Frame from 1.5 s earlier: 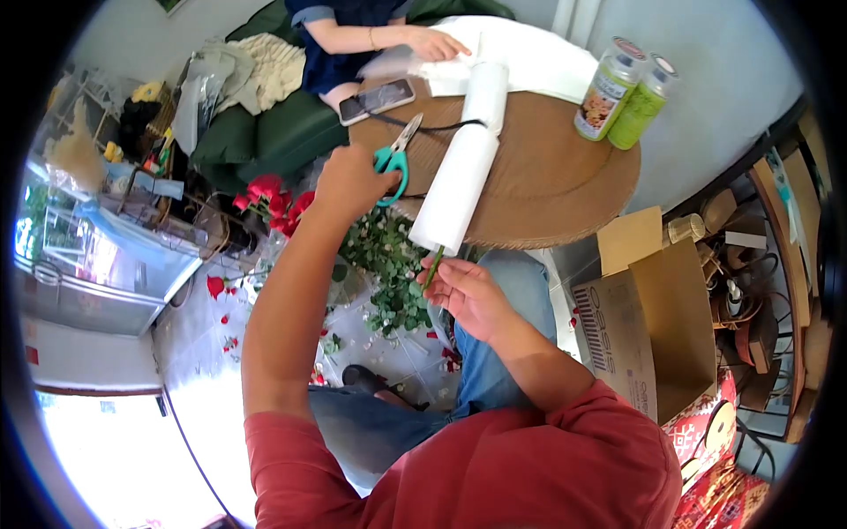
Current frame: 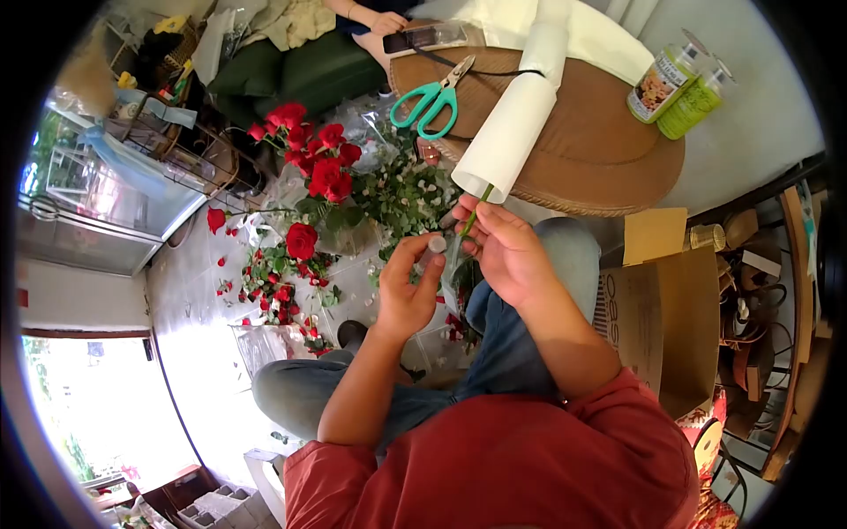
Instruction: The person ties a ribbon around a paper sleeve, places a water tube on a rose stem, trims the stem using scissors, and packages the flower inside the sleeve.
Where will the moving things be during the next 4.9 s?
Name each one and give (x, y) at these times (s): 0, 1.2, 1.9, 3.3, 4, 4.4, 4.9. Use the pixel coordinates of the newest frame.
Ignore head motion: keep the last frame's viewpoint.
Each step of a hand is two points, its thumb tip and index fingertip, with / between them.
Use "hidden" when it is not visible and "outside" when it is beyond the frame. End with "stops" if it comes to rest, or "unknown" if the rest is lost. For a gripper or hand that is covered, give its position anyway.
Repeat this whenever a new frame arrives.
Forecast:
white paper sleeve: (519, 108) (519, 108) (519, 108) (519, 108) (516, 111) (511, 124) (509, 117)
single red rose: (475, 212) (460, 203) (459, 206) (459, 213) (459, 203) (452, 218) (539, 21)
clear water tube: (431, 251) (459, 241) (455, 251) (460, 262) (455, 252) (467, 253) hidden
black ribbon: (519, 73) (519, 73) (519, 73) (519, 73) (519, 73) (519, 73) (513, 93)
left hand: (438, 257)/(435, 239) (463, 247)/(453, 224) (456, 258)/(449, 249) (465, 272)/(457, 258) (442, 288)/(430, 274) (470, 257)/(460, 243) (457, 216)/(452, 210)
right hand: (485, 207)/(462, 200) (470, 213)/(451, 216) (483, 202)/(463, 208) (492, 200)/(467, 204) (503, 210)/(509, 229) (493, 236)/(507, 247) (478, 244)/(494, 248)

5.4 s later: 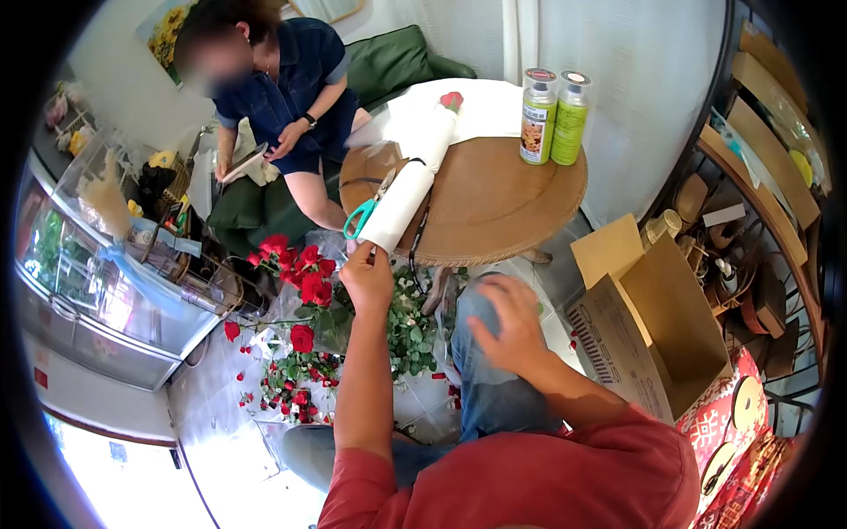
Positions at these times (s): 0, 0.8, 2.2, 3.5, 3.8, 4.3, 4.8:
left hand: (378, 249)/(376, 245) (377, 328)/(372, 292) (408, 488)/(379, 470) (421, 494)/(414, 492) (453, 498)/(446, 495) (432, 409)/(424, 409) (455, 464)/(444, 467)
right hand: (471, 322)/(481, 297) (497, 379)/(523, 323) (539, 457)/(556, 421) (571, 403)/(579, 382) (568, 375)/(573, 373) (579, 386)/(584, 368) (559, 411)/(568, 409)

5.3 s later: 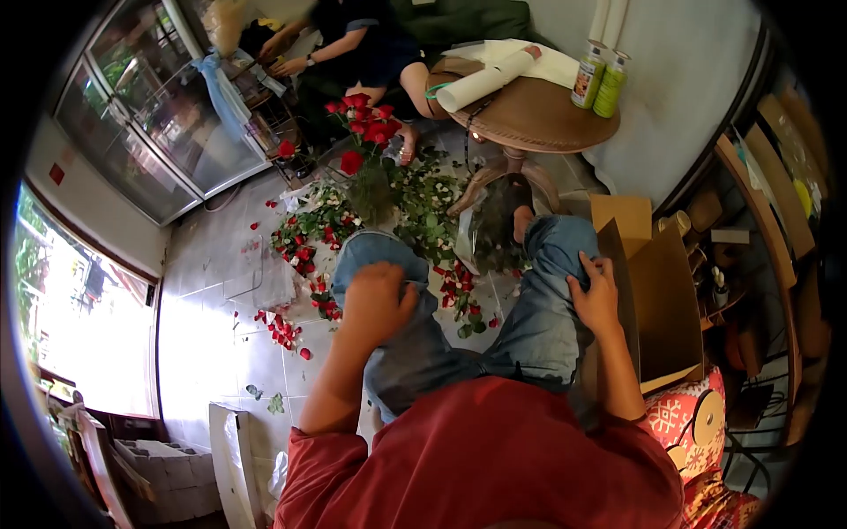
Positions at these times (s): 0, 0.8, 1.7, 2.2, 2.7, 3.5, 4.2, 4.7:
left hand: (410, 289)/(398, 285) (440, 264)/(441, 227) (508, 175)/(516, 163) (513, 170)/(523, 157) (520, 172)/(532, 158) (527, 183)/(537, 173) (524, 192)/(531, 186) (520, 200)/(528, 194)
right hand: (575, 272)/(584, 258) (552, 238)/(559, 217) (595, 89)/(615, 81) (590, 95)/(599, 84) (585, 98)/(588, 83) (583, 104)/(589, 91) stops

